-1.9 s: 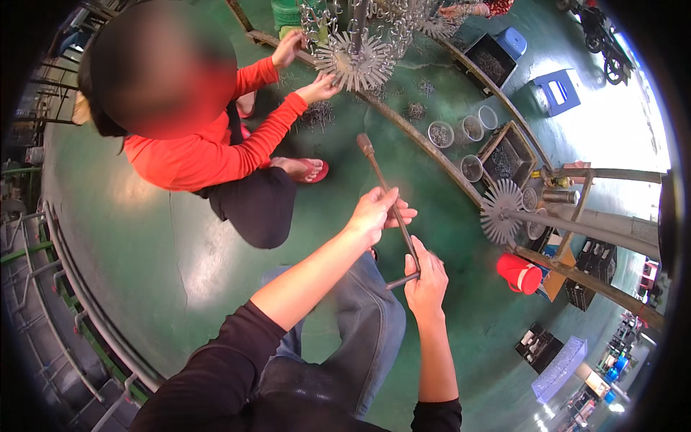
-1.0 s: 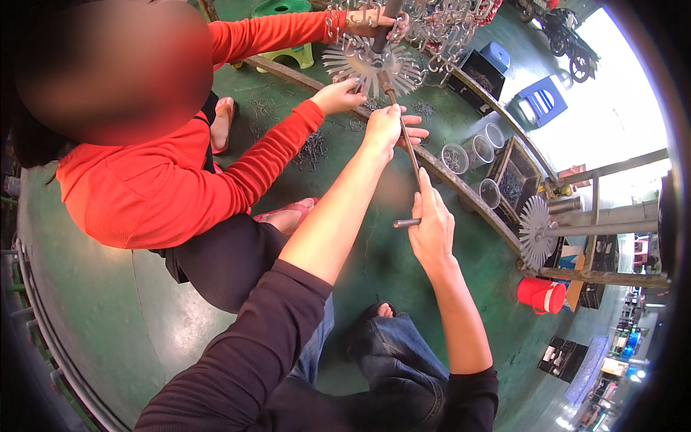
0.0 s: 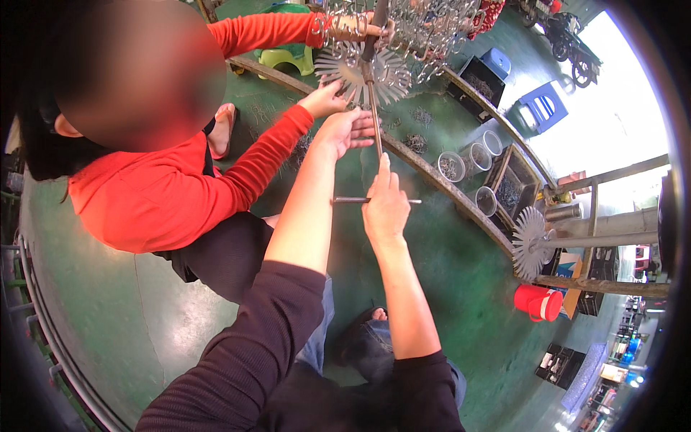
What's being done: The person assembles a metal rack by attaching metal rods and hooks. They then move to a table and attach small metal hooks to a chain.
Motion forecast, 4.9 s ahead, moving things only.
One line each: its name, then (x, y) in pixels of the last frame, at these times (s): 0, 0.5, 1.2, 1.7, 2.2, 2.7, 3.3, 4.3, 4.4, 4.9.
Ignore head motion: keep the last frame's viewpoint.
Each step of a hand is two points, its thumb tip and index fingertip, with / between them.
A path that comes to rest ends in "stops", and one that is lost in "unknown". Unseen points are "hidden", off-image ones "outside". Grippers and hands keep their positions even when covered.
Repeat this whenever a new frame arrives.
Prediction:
metal T-handle socket wrench: (378, 135) (373, 141) (371, 146) (373, 151) (371, 148) (368, 151) (369, 154) (365, 150) (367, 152) (371, 156)
left hand: (357, 106)/(373, 113) (353, 193)/(362, 194) (380, 205)/(400, 216) (391, 209)/(410, 215) (397, 211)/(404, 212) (396, 207)/(398, 211) (309, 188)/(343, 180) (318, 181)/(351, 207) (321, 185)/(354, 200) (351, 235)/(332, 219)
right hand: (374, 184)/(387, 154) (357, 189)/(380, 161) (318, 199)/(330, 204) (299, 207)/(326, 222) (314, 209)/(336, 227) (320, 206)/(334, 225) (396, 231)/(398, 200) (369, 226)/(375, 194) (408, 217)/(407, 210) (429, 207)/(419, 211)

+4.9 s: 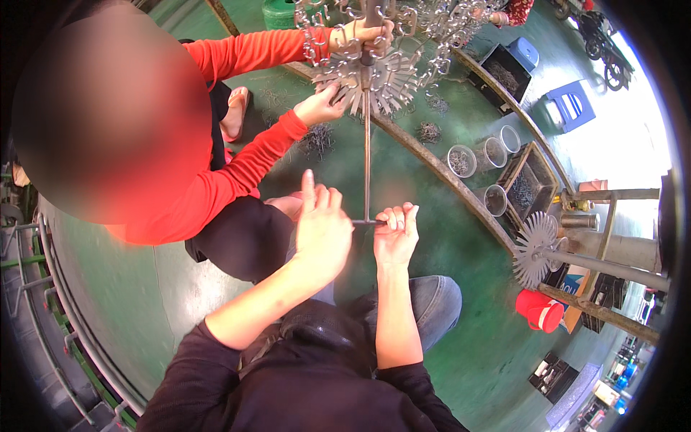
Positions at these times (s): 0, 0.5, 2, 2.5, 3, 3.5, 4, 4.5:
left hand: (342, 229)/(325, 213) (348, 205)/(333, 210) (406, 202)/(431, 216) (389, 196)/(412, 212) (387, 195)/(417, 211) (399, 198)/(425, 210) (402, 194)/(428, 215) (403, 193)/(429, 215)
right hand: (424, 208)/(412, 212) (414, 202)/(402, 224) (361, 235)/(370, 219) (383, 164)/(366, 156) (372, 162)/(364, 146) (406, 191)/(413, 173) (337, 214)/(340, 208) (332, 211)/(335, 207)

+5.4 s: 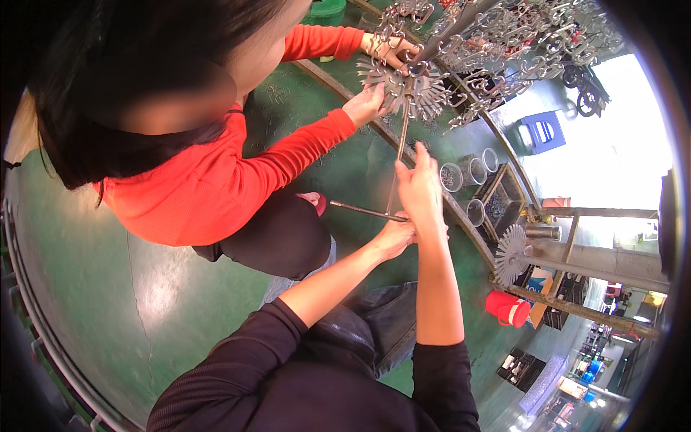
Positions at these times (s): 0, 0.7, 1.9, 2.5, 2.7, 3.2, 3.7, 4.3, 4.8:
left hand: (427, 215)/(438, 218) (422, 208)/(448, 237) (382, 208)/(395, 200) stops
right hand: (404, 163)/(415, 147) (401, 160)/(393, 165) (401, 161)/(391, 160) (400, 164)/(389, 161) (400, 161)/(390, 156) (403, 162)/(395, 151) (431, 193)/(423, 185) (436, 249)/(433, 247) (436, 251)/(432, 250)

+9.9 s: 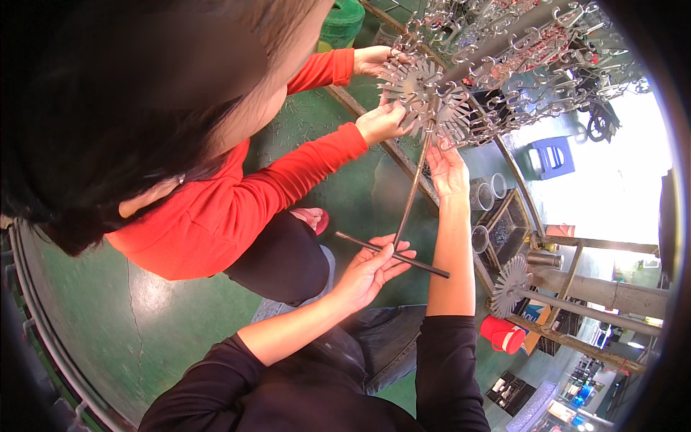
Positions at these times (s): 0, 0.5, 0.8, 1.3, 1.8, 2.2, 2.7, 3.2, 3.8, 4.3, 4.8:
metal T-handle socket wrench: (417, 181) (414, 185) (413, 187) (415, 187) (416, 190) (416, 187) (416, 188) (411, 187) (414, 188) (412, 191) (411, 198)
left hand: (387, 244)/(398, 237) (387, 243)/(397, 233) (388, 241)/(397, 231) (391, 241)/(399, 231) (394, 243)/(402, 234) (395, 242)/(403, 234) (402, 250)/(397, 221) (397, 251)/(394, 228) (417, 245)/(423, 239) (405, 262)/(406, 246) (392, 261)/(395, 252)
right hand: (443, 143)/(441, 132) (472, 217)/(466, 205) (464, 253)/(463, 240) (462, 246)/(458, 232) (448, 252)/(439, 242) (450, 251)/(441, 239) (444, 247)/(434, 236) (432, 240)/(439, 227) (327, 242)/(342, 253) (380, 254)/(380, 276) (415, 260)/(414, 287)

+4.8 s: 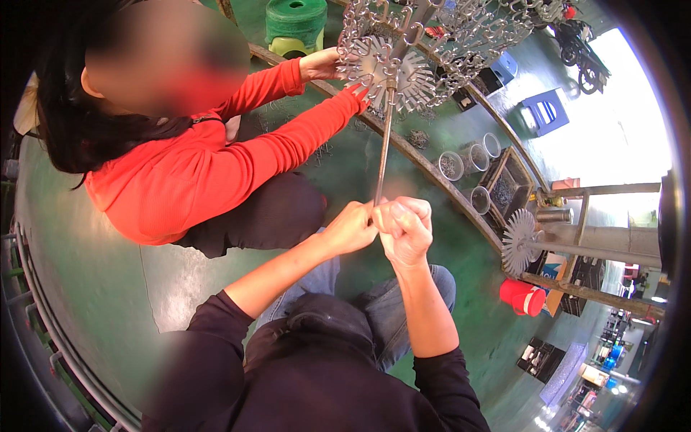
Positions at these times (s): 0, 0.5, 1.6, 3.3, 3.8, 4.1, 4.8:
metal T-handle socket wrench: (384, 154) (387, 153) (388, 157) (406, 166) (429, 296) (411, 242) (385, 188)
left hand: (383, 223)/(386, 214) (390, 244)/(391, 234) (384, 231)/(371, 231) (397, 237)/(395, 227) (415, 318)/(434, 303) (360, 291)/(371, 275) (288, 294)/(289, 284)
right hand: (391, 206)/(398, 236) (396, 234)/(402, 224) (410, 243)/(412, 243) (415, 223)/(419, 221) (421, 299)/(426, 283) (411, 247)/(410, 240) (378, 233)/(375, 214)

